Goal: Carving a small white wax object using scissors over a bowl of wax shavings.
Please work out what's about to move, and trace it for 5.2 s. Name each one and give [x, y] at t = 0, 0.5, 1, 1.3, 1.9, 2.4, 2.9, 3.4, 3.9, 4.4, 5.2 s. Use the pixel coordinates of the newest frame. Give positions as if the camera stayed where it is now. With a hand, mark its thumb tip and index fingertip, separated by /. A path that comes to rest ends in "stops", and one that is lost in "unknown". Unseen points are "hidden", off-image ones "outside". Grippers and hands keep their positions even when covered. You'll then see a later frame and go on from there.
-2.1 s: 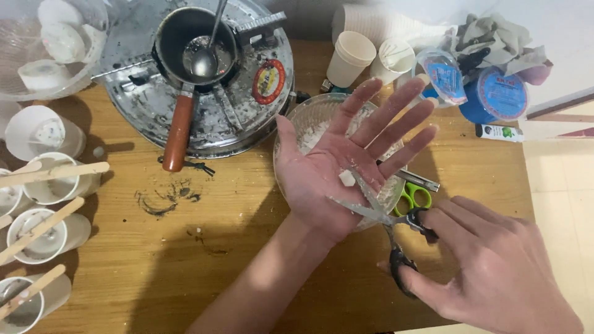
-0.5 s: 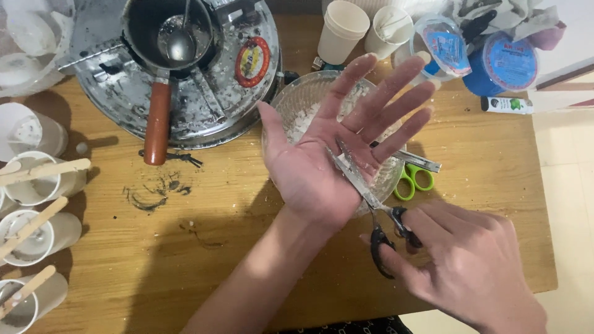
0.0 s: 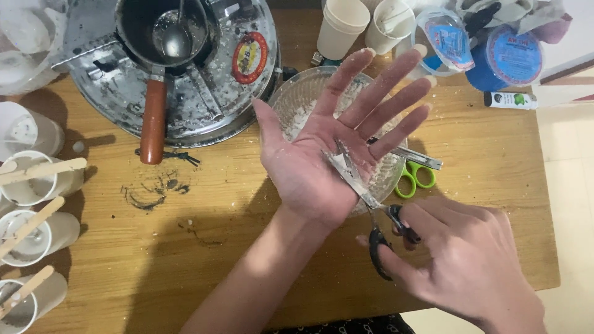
small white wax piece: [339, 161] [333, 157] [331, 155] [332, 160] [331, 157] [340, 154] [339, 153] [333, 148] [332, 152] [337, 154] [337, 150]
left hand: [246, 97]/[374, 58] [243, 96]/[363, 54] [243, 96]/[364, 53] [243, 97]/[370, 56] [242, 96]/[371, 55] [247, 96]/[374, 57] [247, 96]/[377, 59] [243, 101]/[362, 59] [243, 100]/[362, 60] [254, 97]/[376, 67] [252, 95]/[377, 61]
right hand: [380, 241]/[418, 242] [382, 240]/[420, 248] [381, 241]/[416, 250] [369, 246]/[415, 251] [377, 240]/[412, 243] [387, 226]/[427, 229] [384, 225]/[428, 239] [380, 224]/[423, 246] [382, 227]/[426, 238] [383, 225]/[429, 239] [381, 222]/[424, 235]

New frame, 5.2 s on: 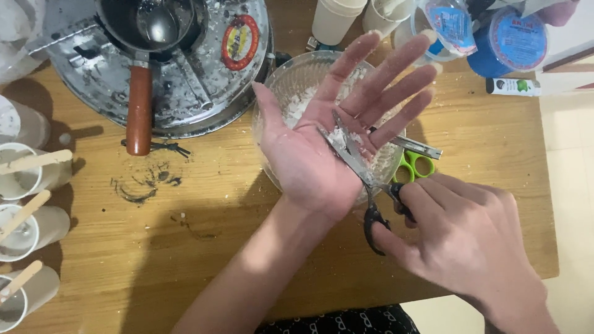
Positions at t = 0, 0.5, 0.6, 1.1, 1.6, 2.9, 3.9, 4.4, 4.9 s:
black-handled scissors: [368, 181] [367, 182] [366, 182] [361, 178] [355, 173] [367, 178] [397, 186] [387, 192] [400, 178]
small white wax piece: [336, 137] [336, 136] [336, 136] [331, 133] [321, 128] [335, 138] [369, 143] [356, 139] [369, 121]
left hand: [246, 80]/[379, 41] [245, 81]/[375, 42] [244, 81]/[375, 40] [239, 81]/[367, 38] [230, 83]/[356, 37] [244, 74]/[377, 29] [261, 78]/[397, 7] [235, 64]/outside [225, 63]/outside
right hand: [382, 212]/[427, 225] [379, 216]/[424, 228] [378, 216]/[422, 226] [376, 212]/[420, 220] [377, 201]/[415, 215] [377, 209]/[426, 216] [388, 227]/[429, 231] [376, 226]/[425, 235] [387, 219]/[435, 231]

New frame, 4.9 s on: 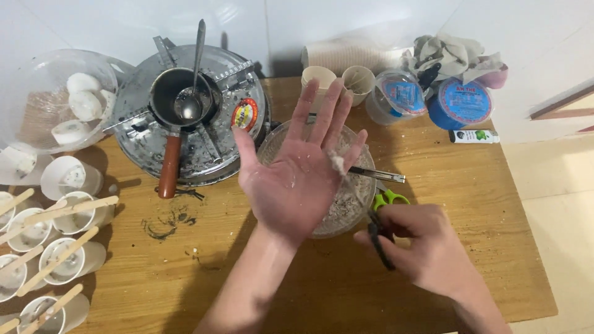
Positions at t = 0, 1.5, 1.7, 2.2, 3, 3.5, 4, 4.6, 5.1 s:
black-handled scissors: [367, 206] [362, 195] [340, 228] [375, 196] [368, 198] [368, 202] [375, 213] stops
small white wax piece: [338, 162] [331, 147] [298, 188] [342, 158] [336, 168] [332, 173] [331, 185] hidden hidden
left hand: [230, 127]/[315, 81] [245, 129]/[326, 95] [246, 128]/[326, 94] [323, 172]/[326, 132] [347, 182]/[341, 160] [346, 186]/[340, 146] [339, 186]/[331, 177] [335, 199]/[334, 189] [328, 192]/[322, 185]
right hand: [358, 241]/[400, 250] [352, 237]/[390, 246] [345, 247]/[381, 252] [384, 224]/[414, 232] [385, 226]/[414, 225] [387, 230]/[422, 227] [389, 243]/[433, 231] [383, 243]/[429, 230] [382, 246]/[428, 232]

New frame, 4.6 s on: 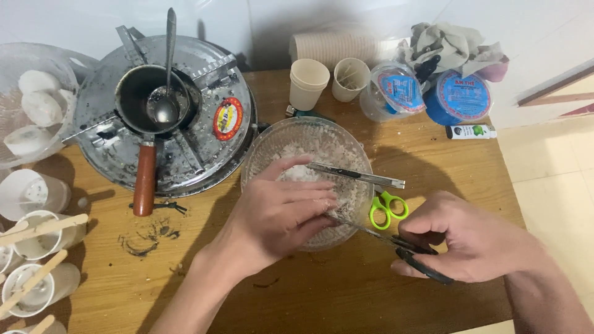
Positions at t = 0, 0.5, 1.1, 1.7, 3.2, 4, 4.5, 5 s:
black-handled scissors: [376, 234] [375, 230] [394, 217] [369, 199] [351, 211] [348, 213] [352, 211] [345, 210]
small white wax piece: hidden hidden [306, 170] [300, 185] [313, 196] [314, 195] [309, 194] [317, 189]
left hand: [339, 218]/[336, 207] [330, 211]/[324, 202] [311, 181]/[318, 169] [304, 195]/[315, 177] [315, 208]/[328, 209] [316, 208]/[327, 215] [312, 203]/[323, 212] [320, 202]/[334, 209]
right hand: [391, 264]/[439, 249] [389, 263]/[437, 248] [392, 256]/[388, 248] [371, 229]/[386, 226] [381, 208]/[406, 220] [381, 220]/[398, 223] [383, 217]/[399, 222] [372, 228]/[390, 220]

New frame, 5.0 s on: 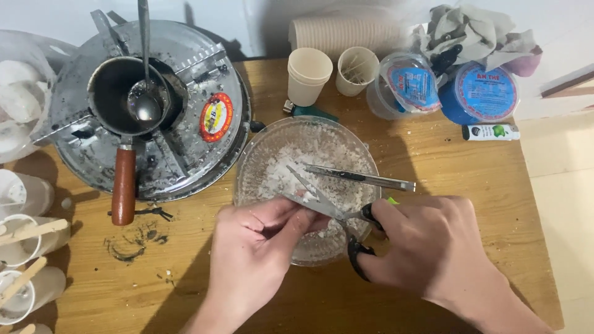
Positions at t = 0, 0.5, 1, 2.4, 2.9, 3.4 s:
left hand: [310, 212]/[325, 219] [313, 202]/[329, 205] [314, 205]/[326, 225] [311, 204]/[318, 231] [313, 205]/[300, 240] [307, 206]/[295, 239]
right hand: [369, 236]/[390, 230] [377, 228]/[396, 227] [368, 235]/[390, 225] [380, 233]/[400, 236] [367, 236]/[395, 231] [362, 237]/[392, 228]

